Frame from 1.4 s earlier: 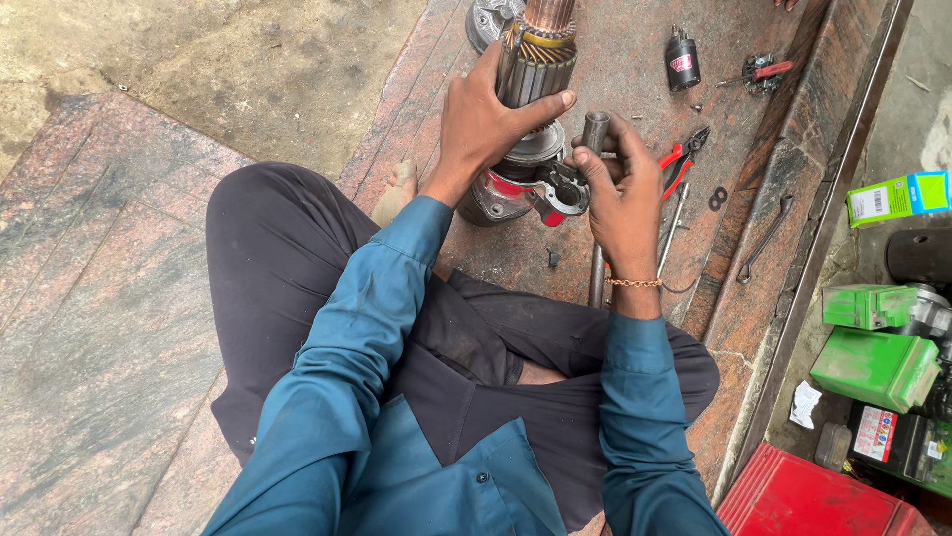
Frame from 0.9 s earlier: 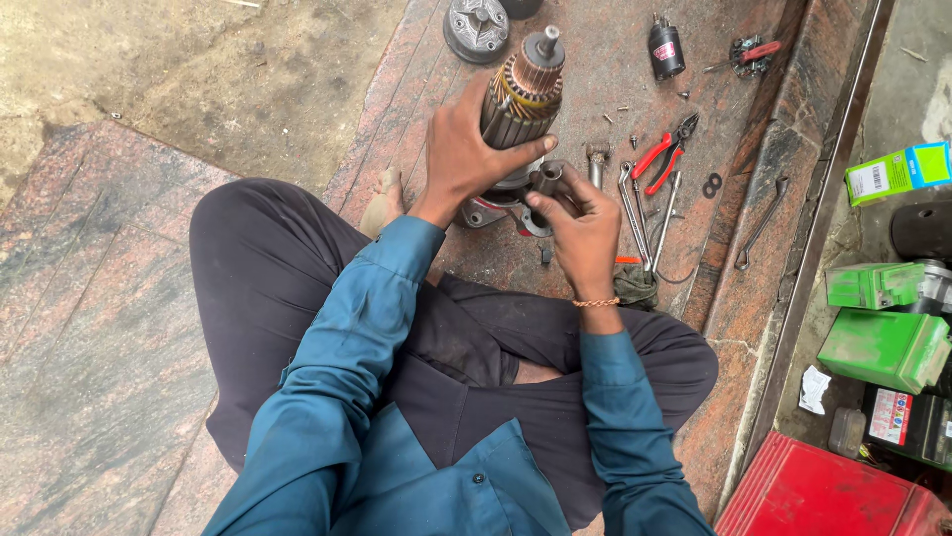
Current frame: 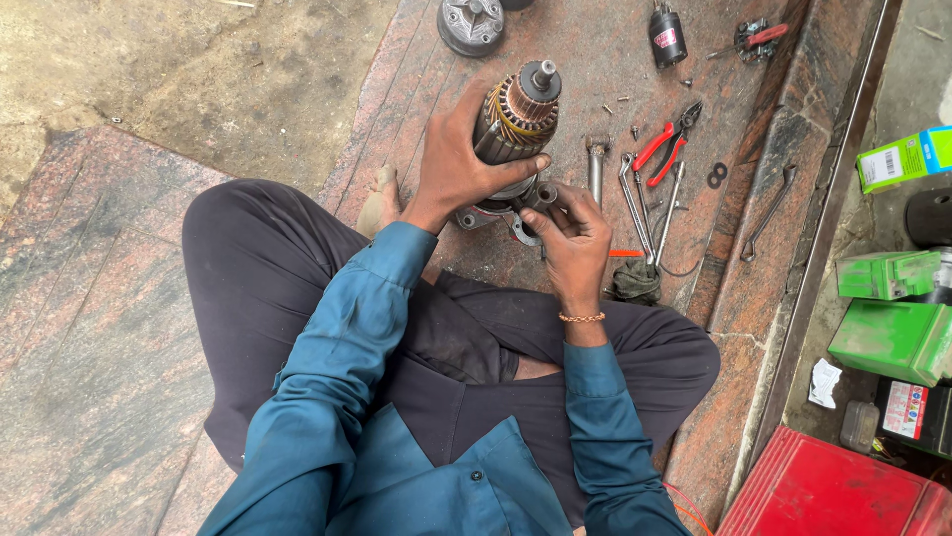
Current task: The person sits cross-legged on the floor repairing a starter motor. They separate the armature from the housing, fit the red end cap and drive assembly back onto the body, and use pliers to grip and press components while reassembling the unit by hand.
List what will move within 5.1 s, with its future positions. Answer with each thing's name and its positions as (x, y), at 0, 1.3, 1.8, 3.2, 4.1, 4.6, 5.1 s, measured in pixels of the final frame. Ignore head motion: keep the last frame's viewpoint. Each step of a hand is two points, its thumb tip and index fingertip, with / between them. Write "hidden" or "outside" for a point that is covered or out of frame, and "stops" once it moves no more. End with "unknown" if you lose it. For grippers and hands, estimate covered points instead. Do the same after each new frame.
metal solenoid plunger: (543, 197) (538, 209) (537, 224) (536, 225) (532, 225) hidden hidden
small dark rubber plug: (544, 255) (544, 255) (544, 255) (581, 216) (550, 204) hidden hidden
left hand: (544, 164)/(504, 79) (536, 187)/(521, 109) (537, 192)/(522, 102) (538, 192)/(523, 99) (543, 191)/(526, 102) (549, 191)/(526, 100) (553, 183)/(525, 95)
right hand: (524, 217)/(542, 187) (522, 223)/(545, 193) (557, 214)/(557, 192) (590, 225)/(599, 201) (549, 215)/(562, 192) (532, 215)/(546, 207) (530, 216)/(548, 210)

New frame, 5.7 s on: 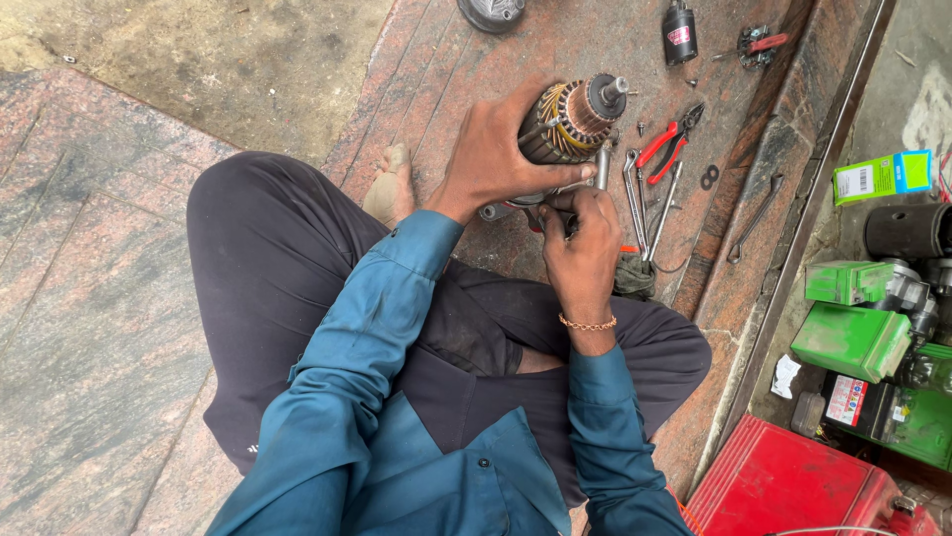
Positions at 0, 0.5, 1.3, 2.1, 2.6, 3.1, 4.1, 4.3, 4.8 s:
starter motor armature with red drive housing: (553, 137) (553, 139) (551, 141) (538, 146) (535, 148) (535, 168) (581, 184) (600, 170) (606, 166)
long through bolt: hidden hidden hidden hidden (512, 140) (528, 188) (652, 206) (676, 180) (693, 166)
left hand: (588, 176)/(563, 88) (587, 175)/(562, 85) (583, 177)/(559, 89) (548, 192)/(540, 75) (486, 217)/(507, 102) (533, 234)/(490, 137) (516, 233)/(564, 157) (551, 219)/(569, 154) (561, 221)/(568, 159)
right hand: (548, 212)/(559, 208) (545, 211)/(557, 210) (576, 200)/(577, 176) (550, 189)/(553, 152) (522, 170)/(570, 92) (572, 214)/(604, 79) (595, 174)/(650, 134) (641, 143)/(681, 116) (656, 129)/(680, 111)

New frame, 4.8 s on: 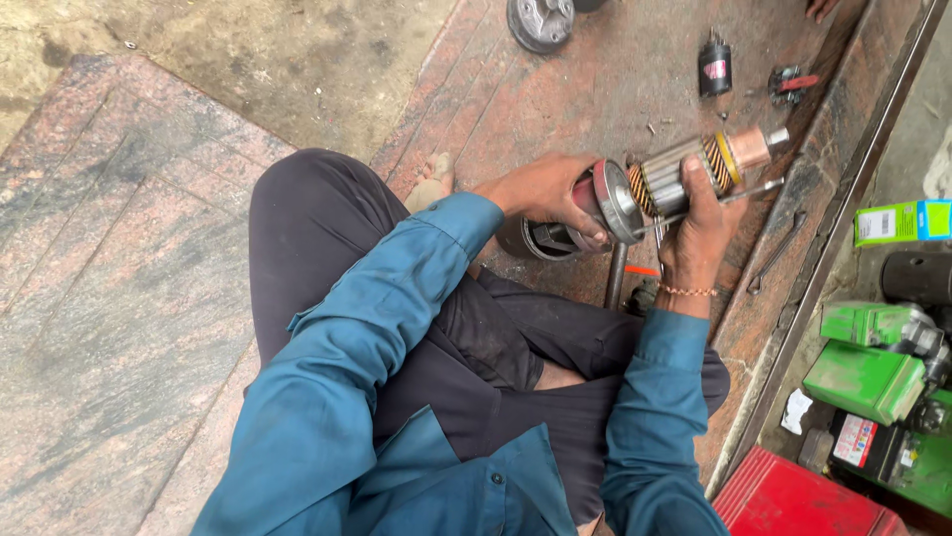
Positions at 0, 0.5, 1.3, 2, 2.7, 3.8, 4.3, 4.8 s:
starter motor armature with red drive housing: (643, 191) (600, 218) (589, 218) (596, 215) (566, 185) (575, 186) stops
long through bolt: (729, 198) hidden hidden (602, 240) hidden (593, 206) (595, 205) (581, 204)
left hand: (595, 240)/(604, 180) (525, 251)/(586, 142) (516, 253)/(577, 133) (530, 222)/(589, 139) (532, 149)/(536, 136) (538, 129)/(549, 142) (543, 129)/(552, 140) (544, 128)/(556, 138)
right hand: (696, 159)/(718, 144) (593, 249)/(645, 187) (561, 228)/(629, 171) (586, 260)/(641, 182) (587, 228)/(634, 153) (628, 179)/(674, 157) (611, 162)/(657, 156) (602, 143)/(652, 167)

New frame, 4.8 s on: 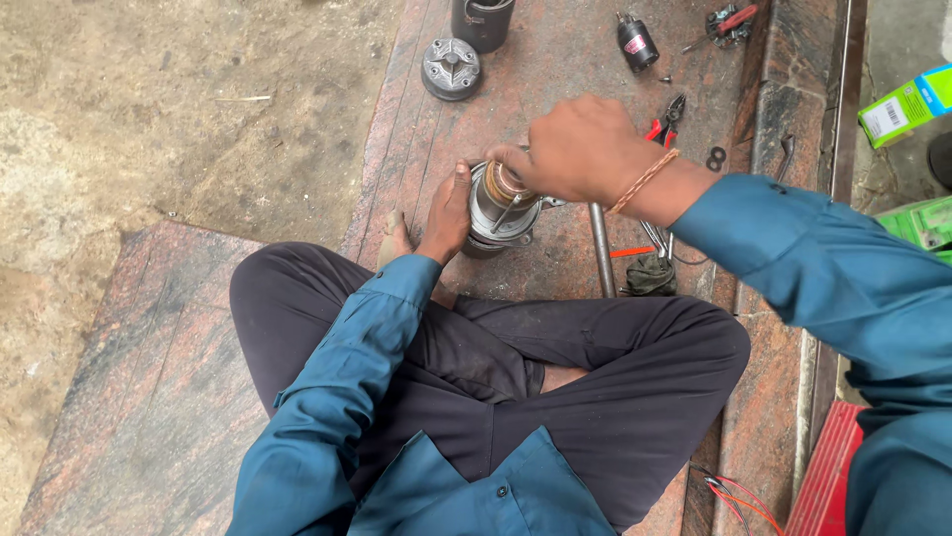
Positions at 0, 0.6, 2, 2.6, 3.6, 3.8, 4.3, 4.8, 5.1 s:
black hollow cylindrical casing: (482, 249) (482, 249) (482, 249) (482, 249) hidden hidden hidden (486, 269) (488, 270)
long through bolt: (504, 213) (503, 214) (481, 185) (470, 180) (463, 193) (463, 194) (454, 190) (457, 196) (461, 195)
left hand: (462, 161)/(489, 163) (460, 162)/(486, 168) (514, 152)/(519, 162) (475, 133)/(478, 145) (482, 245)/(465, 185) (479, 251)/(459, 191) (490, 270)/(476, 148) (509, 248)/(496, 153) (515, 237)/(506, 173)
right hand: (496, 157)/(558, 158) (518, 183)/(522, 138) (540, 204)/(596, 143) (562, 162)/(585, 170) (538, 243)/(531, 217) (541, 242)/(531, 215) (527, 298)/(550, 220) (470, 275)/(486, 240) (461, 273)/(471, 256)

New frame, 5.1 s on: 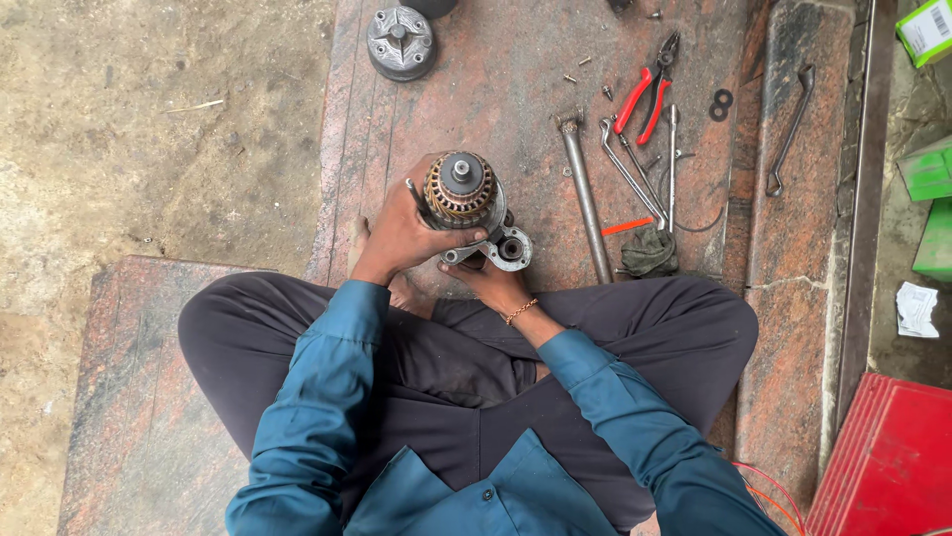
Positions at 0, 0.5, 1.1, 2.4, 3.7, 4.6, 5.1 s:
starter motor armature with red drive housing: (461, 203) (456, 212) (396, 204) (456, 234) (462, 247) (472, 235) (472, 232)
metal solenoid plunger: (510, 249) (512, 246) (459, 231) (475, 191) (445, 208) (436, 207) (445, 195)
black hollow cylindrical casing: (470, 264) (481, 251) (483, 88) (488, 63) stops
long through bolt: (416, 198) (422, 221) (334, 195) (407, 242) (434, 270) stops
small metal pivot bolt: (625, 146) (625, 146) (625, 146) (625, 146) (625, 146) (625, 146) (667, 145)
left hand: (482, 237)/(465, 165) (486, 240)/(453, 166) (418, 213)/(411, 171) (453, 205)/(474, 205) (437, 164)/(460, 180) (444, 215)/(455, 180) (454, 206)/(469, 165)
right hand: (443, 269)/(454, 248) (457, 252)/(460, 233) (475, 114)/(524, 88) (453, 192)/(469, 178) (438, 229)/(445, 186) (644, 175)/(646, 153) (656, 145)/(656, 135)

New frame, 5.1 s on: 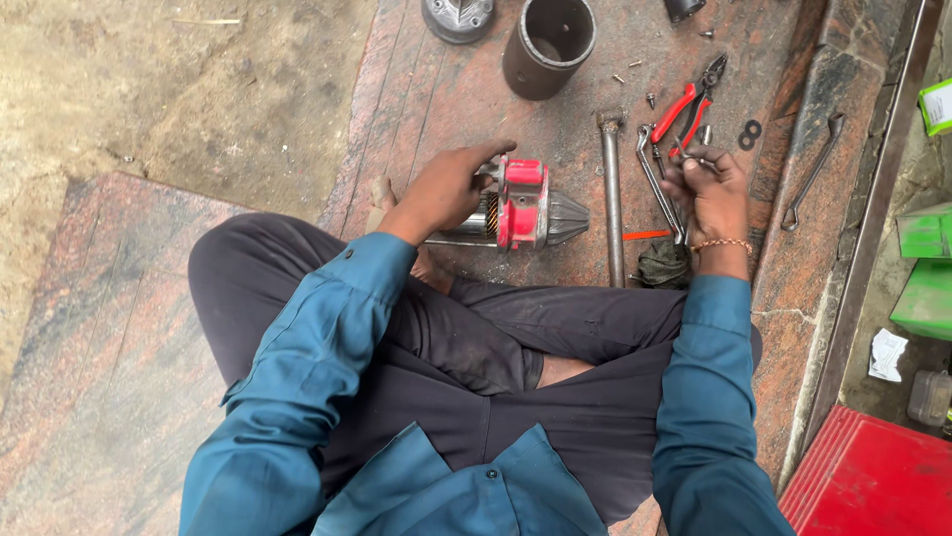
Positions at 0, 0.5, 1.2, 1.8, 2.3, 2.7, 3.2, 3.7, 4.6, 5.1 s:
starter motor armature with red drive housing: (509, 213) (513, 209) (516, 181) (518, 181) (521, 181) (518, 184) (519, 183) stops
metal solenoid plunger: (488, 170) (493, 164) (483, 137) (489, 133) (491, 135) (495, 135) stops
long through bolt: (461, 243) (462, 239) (478, 214) (481, 215) (483, 215) (479, 212) (484, 215) (487, 214) stops
small metal pivot bolt: (704, 162) (573, 148) hidden hidden hidden hidden hidden hidden hidden hidden
left hand: (486, 183)/(511, 144) (494, 176)/(518, 133) (491, 133)/(489, 105) (493, 134)/(497, 102) (496, 138)/(495, 118) (504, 141)/(507, 111) stops
right hand: (688, 161)/(689, 151) (580, 161)/(581, 147) (517, 120)/(511, 112) (517, 124)/(512, 128) (522, 125)/(520, 132) (524, 124)/(519, 130) (523, 125)/(519, 130) (531, 122)/(533, 132) stops

